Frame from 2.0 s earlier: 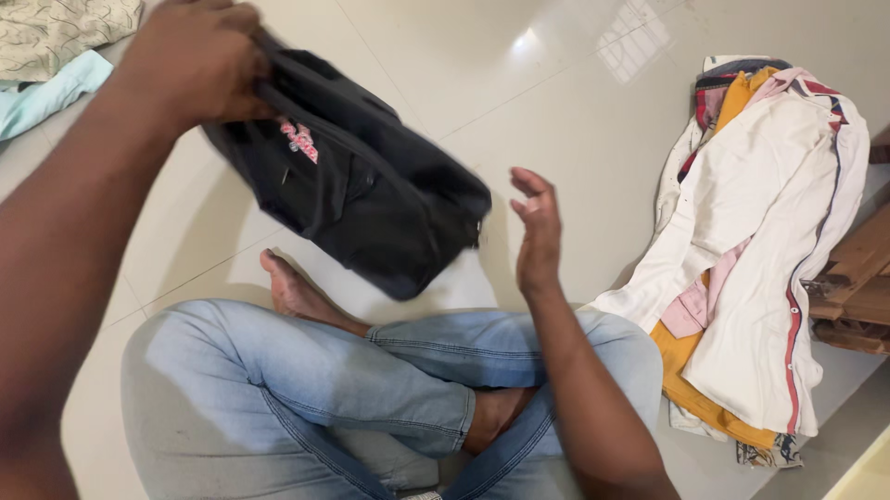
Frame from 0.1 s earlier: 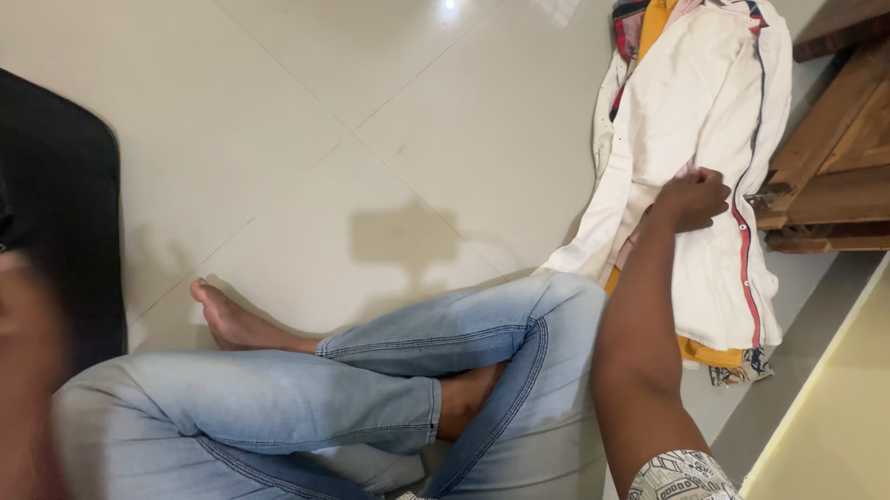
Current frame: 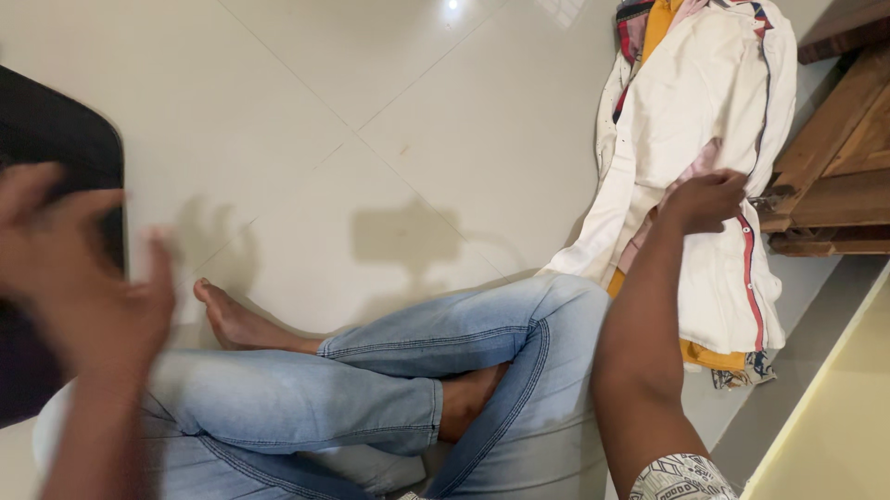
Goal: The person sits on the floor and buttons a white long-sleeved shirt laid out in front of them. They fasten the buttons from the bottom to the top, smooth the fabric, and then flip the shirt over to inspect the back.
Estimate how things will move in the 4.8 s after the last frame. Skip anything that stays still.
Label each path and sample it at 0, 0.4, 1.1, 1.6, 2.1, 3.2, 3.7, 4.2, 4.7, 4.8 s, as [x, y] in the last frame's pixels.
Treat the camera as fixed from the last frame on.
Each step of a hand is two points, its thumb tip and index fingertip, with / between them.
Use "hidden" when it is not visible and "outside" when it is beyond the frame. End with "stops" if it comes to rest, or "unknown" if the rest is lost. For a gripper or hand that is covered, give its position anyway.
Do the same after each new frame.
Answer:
white long-sleeved shirt with red trim: [693, 160] [694, 159] [480, 204] [350, 195] [329, 187] [311, 183] [300, 178] [351, 164] stops
left hand: [194, 232]/[164, 206] [326, 236]/[319, 219] [381, 279]/[387, 238] [293, 240]/[277, 211] [354, 264]/[363, 221] [373, 293]/[391, 262] [394, 275]/[387, 241] [352, 245]/[351, 231] [389, 243]/[358, 196] [389, 247]/[366, 196]
right hand: [724, 173]/[724, 176] [643, 127]/[653, 109] [537, 169]/[571, 145] [443, 129]/[449, 113] [458, 197]/[454, 193] [395, 193]/[380, 181] [372, 153]/[377, 155] [481, 115]/[478, 118] [402, 224]/[408, 206] [398, 241]/[395, 218]

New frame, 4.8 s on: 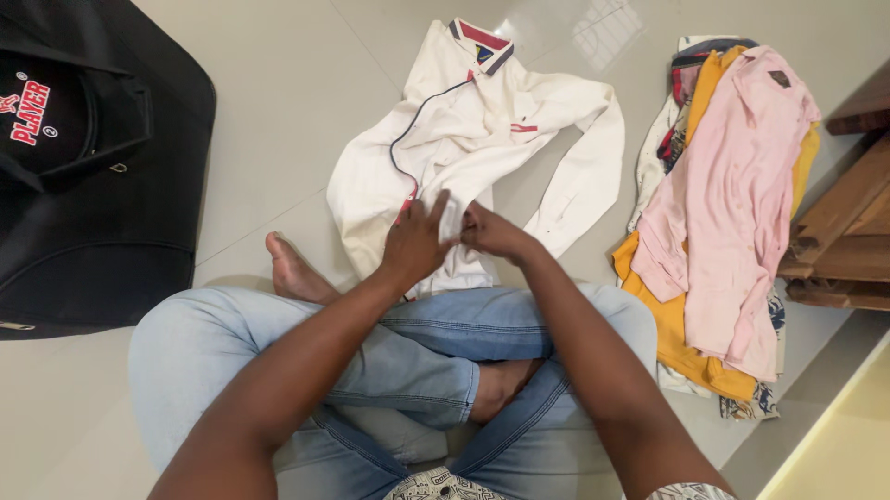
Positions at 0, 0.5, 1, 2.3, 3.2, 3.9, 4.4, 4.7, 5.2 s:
white long-sleeved shirt with red trim: [438, 160] [445, 158] [463, 155] [435, 143] [426, 167] [423, 167] [439, 156] [406, 168] [412, 152]
left hand: [449, 241]/[437, 191] [440, 189]/[449, 170] [406, 198]/[389, 198] [247, 169]/[237, 151] [354, 174]/[326, 129] [358, 202]/[349, 158] [464, 103]/[461, 88] [418, 75]/[399, 69] [363, 179]/[322, 131]
right hand: [457, 237]/[455, 217] [445, 209]/[447, 184] [493, 164]/[493, 150] [433, 209]/[446, 206] [529, 190]/[539, 149] [487, 236]/[488, 193] [490, 212]/[499, 200] [567, 166]/[579, 167] [558, 207]/[556, 191]

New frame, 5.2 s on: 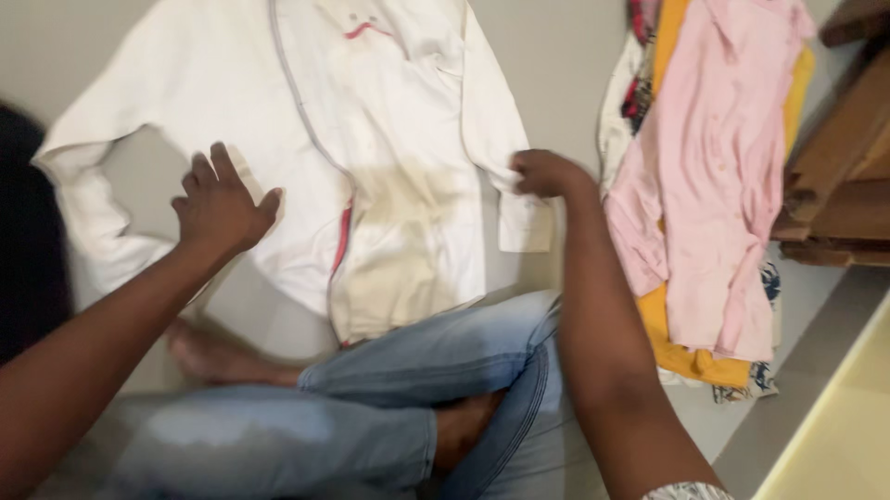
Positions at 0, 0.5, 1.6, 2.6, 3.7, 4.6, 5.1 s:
white long-sleeved shirt with red trim: [341, 146] [363, 145] [371, 157] [360, 153] [367, 152] [362, 145] [356, 128]
left hand: [278, 196]/[212, 147] [291, 213]/[274, 213] [292, 252]/[282, 253] [126, 104]/[136, 120] [209, 77]/[176, 95] [204, 56]/[182, 21] [291, 78]/[254, 35]
right hand: [518, 187]/[514, 167] [487, 186]/[500, 193] [512, 196]/[519, 181] [454, 207]/[476, 214] [448, 200]/[470, 209] [447, 195]/[470, 203] [443, 197]/[462, 143]

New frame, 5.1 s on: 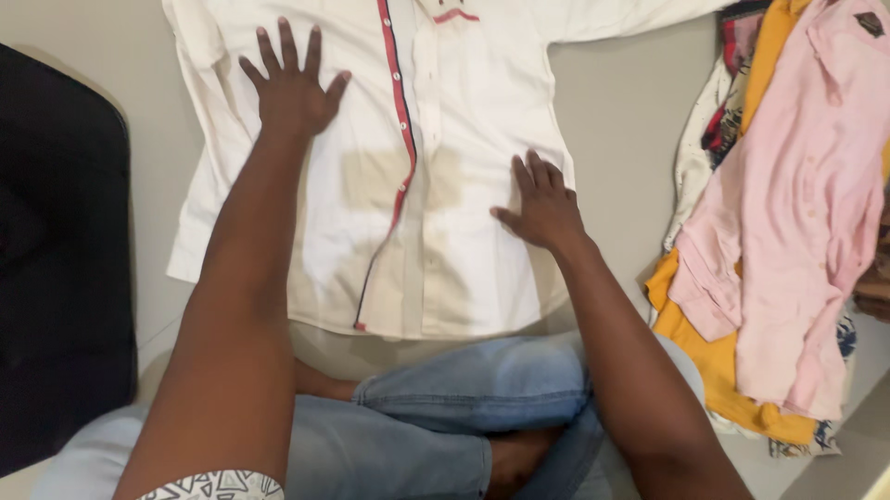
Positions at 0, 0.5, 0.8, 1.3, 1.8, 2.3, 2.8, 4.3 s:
white long-sleeved shirt with red trim: [410, 132] [398, 133] [396, 122] [401, 138] [391, 139] [401, 144] [398, 132] [400, 134]
left hand: [348, 75]/[313, 28] [294, 245]/[232, 221] [264, 254]/[238, 241] [385, 271]/[355, 252] [406, 294]/[398, 275] [383, 285]/[359, 265] [278, 257]/[244, 227] [257, 265]/[244, 256]
right hand: [494, 211]/[519, 156] [548, 205]/[562, 195] [567, 227]/[572, 217] [423, 284]/[420, 261] [443, 290]/[450, 261] [463, 295]/[454, 286] [568, 207]/[575, 205] [563, 229]/[581, 224]

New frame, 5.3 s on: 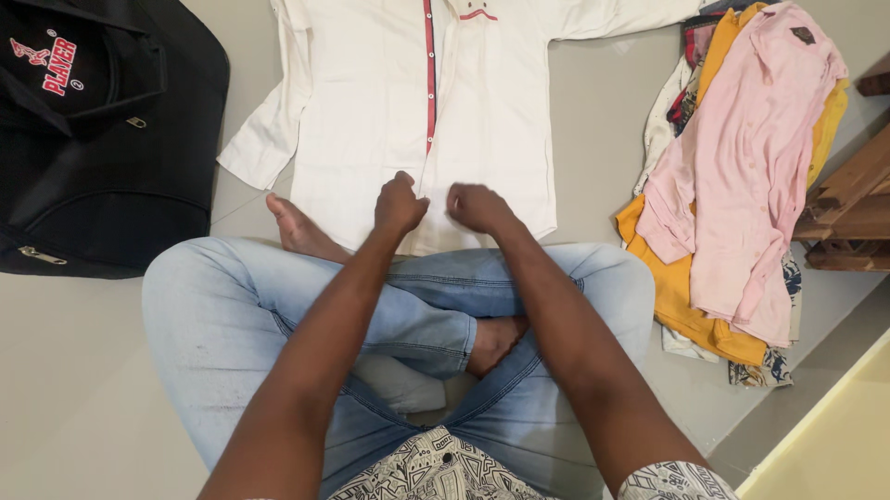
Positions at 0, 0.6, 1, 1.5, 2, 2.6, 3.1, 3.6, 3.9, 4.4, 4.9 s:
left hand: [430, 201]/[410, 186] [439, 211]/[445, 207] [431, 202]/[439, 201] [429, 198]/[431, 195] [433, 207]/[428, 207] [433, 204]/[430, 204] [424, 211]/[422, 210] [435, 208]/[435, 204] stops
right hand: [454, 213]/[457, 209] [452, 193]/[461, 200] [445, 192]/[458, 199] [457, 201]/[459, 188] [458, 212]/[450, 205] [440, 203]/[439, 208] [454, 208]/[456, 206] [444, 208]/[449, 198] stops

